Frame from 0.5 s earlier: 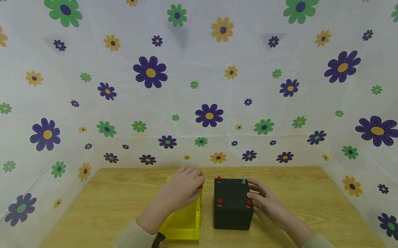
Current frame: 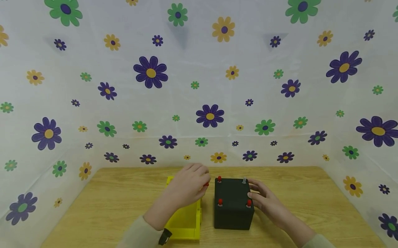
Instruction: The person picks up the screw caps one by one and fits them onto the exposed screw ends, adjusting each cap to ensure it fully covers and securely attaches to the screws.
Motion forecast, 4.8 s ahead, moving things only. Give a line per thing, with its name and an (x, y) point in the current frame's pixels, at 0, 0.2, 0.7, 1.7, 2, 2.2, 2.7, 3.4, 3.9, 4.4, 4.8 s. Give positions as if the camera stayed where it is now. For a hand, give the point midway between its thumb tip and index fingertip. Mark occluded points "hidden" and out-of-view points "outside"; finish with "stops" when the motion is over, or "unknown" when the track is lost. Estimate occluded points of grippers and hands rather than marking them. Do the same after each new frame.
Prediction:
small red screw cap: (206, 185) (210, 184) (214, 182) (224, 181) (227, 180) (229, 180) (232, 180) (235, 180) (238, 178) (240, 179) (243, 178)
left hand: (201, 180) (203, 179) (208, 178) (217, 177) (221, 177) (223, 177) (225, 175) (228, 175) (230, 175) (234, 176) (237, 175)

